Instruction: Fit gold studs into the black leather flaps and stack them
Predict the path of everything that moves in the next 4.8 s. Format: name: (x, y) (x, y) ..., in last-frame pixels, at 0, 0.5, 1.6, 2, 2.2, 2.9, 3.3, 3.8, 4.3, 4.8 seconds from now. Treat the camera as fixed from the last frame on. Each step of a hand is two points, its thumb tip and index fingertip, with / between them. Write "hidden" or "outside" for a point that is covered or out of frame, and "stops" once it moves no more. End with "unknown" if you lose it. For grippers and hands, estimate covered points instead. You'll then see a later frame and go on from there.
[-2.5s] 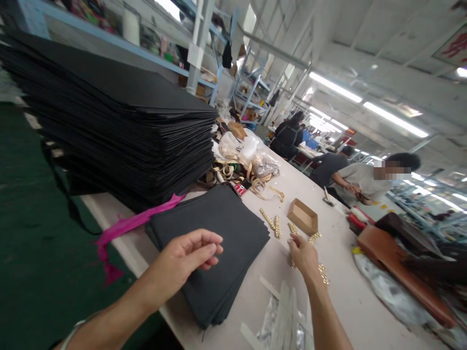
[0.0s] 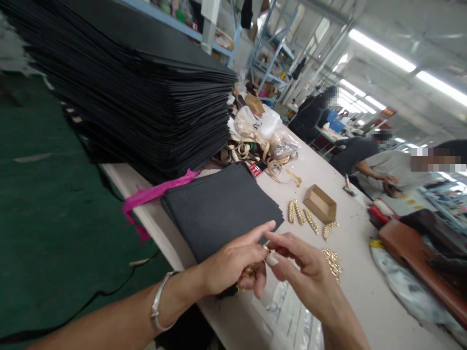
strip of gold studs: (252, 266) (254, 292) outside (172, 348) (174, 330) outside (209, 340) (215, 326) (217, 321) (217, 317)
left hand: (265, 246)/(271, 226) (259, 291)/(271, 261) (202, 341)/(207, 331) outside/(188, 333) (187, 339)/(179, 349) outside outside (245, 343)/(243, 346) (249, 339)/(238, 349) (247, 331)/(235, 344)
right hand: (274, 258)/(264, 239) (262, 304)/(253, 292) (261, 343)/(262, 325) (257, 346)/(254, 322) (256, 346)/(251, 321) outside/(241, 348) outside/(237, 341) outside/(239, 337) outside/(237, 329) (250, 349)/(238, 333)

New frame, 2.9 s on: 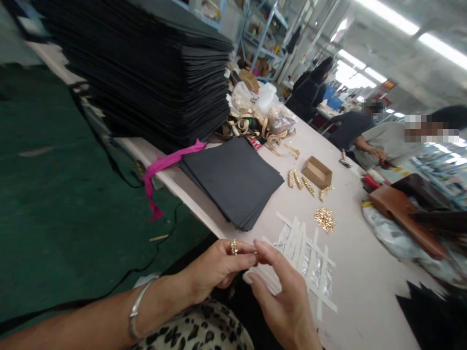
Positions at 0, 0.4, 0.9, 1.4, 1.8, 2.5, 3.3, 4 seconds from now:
strip of gold studs: (234, 249) (232, 243) (235, 240) (235, 235) (235, 236) (236, 238) (224, 237) (184, 203)
left hand: (258, 258)/(261, 264) (255, 254)/(260, 260) (257, 251)/(256, 256) (260, 246)/(252, 256) (257, 245)/(250, 256) (253, 246)/(249, 261) (236, 257)/(241, 252) (206, 213)/(211, 210)
right hand: (256, 273)/(255, 247) (258, 261)/(251, 249) (259, 256)/(252, 248) (260, 258)/(250, 243) (261, 255)/(251, 246) (254, 257)/(247, 254) (246, 257)/(232, 245) (232, 181)/(231, 181)

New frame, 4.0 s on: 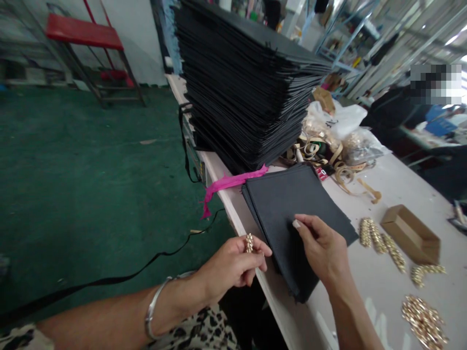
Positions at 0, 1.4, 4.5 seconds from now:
strip of gold studs: (250, 244) (266, 236) outside
black leather flap: (296, 219) (296, 245) outside
left hand: (267, 260)/(270, 254) (290, 265)/(272, 261) outside
right hand: (298, 222)/(295, 218) (304, 240)/(299, 238) unknown

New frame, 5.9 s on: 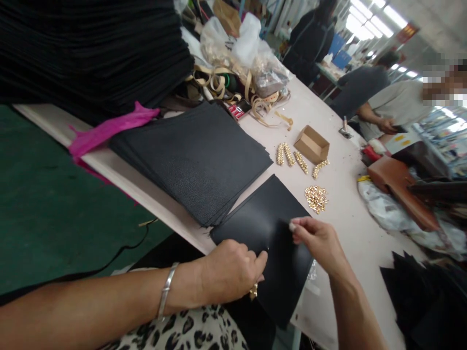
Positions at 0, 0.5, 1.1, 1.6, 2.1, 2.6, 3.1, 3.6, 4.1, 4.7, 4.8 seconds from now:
strip of gold studs: (253, 290) (256, 290) (257, 293) (253, 284) (252, 270) (238, 256) (218, 245) (147, 217) (113, 200) (112, 202) (105, 213)
black leather flap: (269, 245) (272, 241) (273, 240) (264, 239) (266, 236) (374, 293) stops
black leather flap: (197, 160) (197, 160) (197, 160) (197, 160) (197, 160) (197, 160) (197, 160) (197, 160) (197, 160) (182, 184) (178, 192)
gold stud: hidden hidden hidden hidden hidden hidden hidden (212, 214) (212, 157) (201, 167) (198, 170)
left hand: (262, 278)/(266, 255) (263, 276)/(266, 257) (259, 275)/(267, 256) (257, 270)/(268, 257) (261, 266)/(270, 256) (260, 247)/(269, 241) (233, 235)/(246, 213) (165, 198)/(190, 194) (142, 192)/(157, 192) (145, 196)/(128, 210) (142, 210)/(140, 214)
right hand: (293, 221)/(290, 223) (271, 248)/(268, 253) (273, 247)/(272, 250) (307, 252)/(311, 250) (316, 255)/(324, 242) unknown

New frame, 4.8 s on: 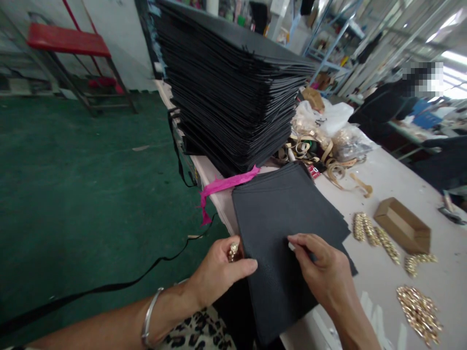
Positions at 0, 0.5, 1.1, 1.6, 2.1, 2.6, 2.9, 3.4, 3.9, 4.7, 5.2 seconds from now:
strip of gold studs: (233, 252) (240, 239) (242, 235) (269, 284) outside outside outside outside outside outside outside
black leather flap: (286, 255) (285, 254) (287, 249) (333, 274) outside (353, 348) outside outside (363, 346) (360, 334) outside
gold stud: (291, 229) (282, 240) (279, 236) hidden hidden hidden hidden hidden hidden hidden outside
left hand: (260, 263)/(253, 262) (274, 252)/(269, 252) (270, 247)/(264, 255) (306, 294)/(312, 283) outside outside outside outside outside outside outside
right hand: (295, 244)/(287, 241) (282, 238)/(282, 232) (278, 236)/(279, 228) (315, 271)/(325, 250) outside/(407, 349) (434, 340)/(418, 335) (433, 339)/(423, 336) outside outside outside outside

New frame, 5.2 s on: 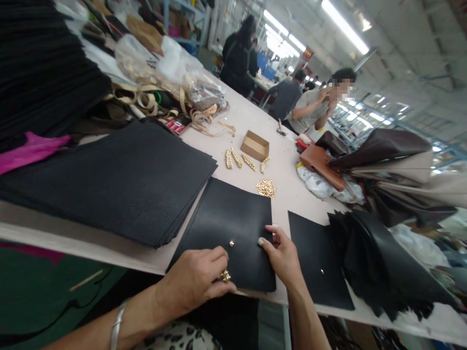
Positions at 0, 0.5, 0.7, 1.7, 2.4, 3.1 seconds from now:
strip of gold studs: (225, 276) (220, 264) (220, 262) (192, 270) (151, 269) (59, 271)
black leather flap: (230, 235) (316, 267) (301, 262) (301, 262) (301, 262) hidden
gold stud: (232, 243) (319, 273) (316, 283) hidden hidden hidden
left hand: (229, 284)/(223, 274) (226, 273)/(229, 265) (220, 270)/(220, 268) (187, 273)/(189, 277) (150, 273)/(148, 284) (90, 256)/(92, 259)
right hand: (261, 238)/(264, 228) (339, 253)/(340, 251) (255, 271)/(251, 254) (197, 272)/(192, 274) (153, 268)/(156, 280) (117, 239)/(97, 238)

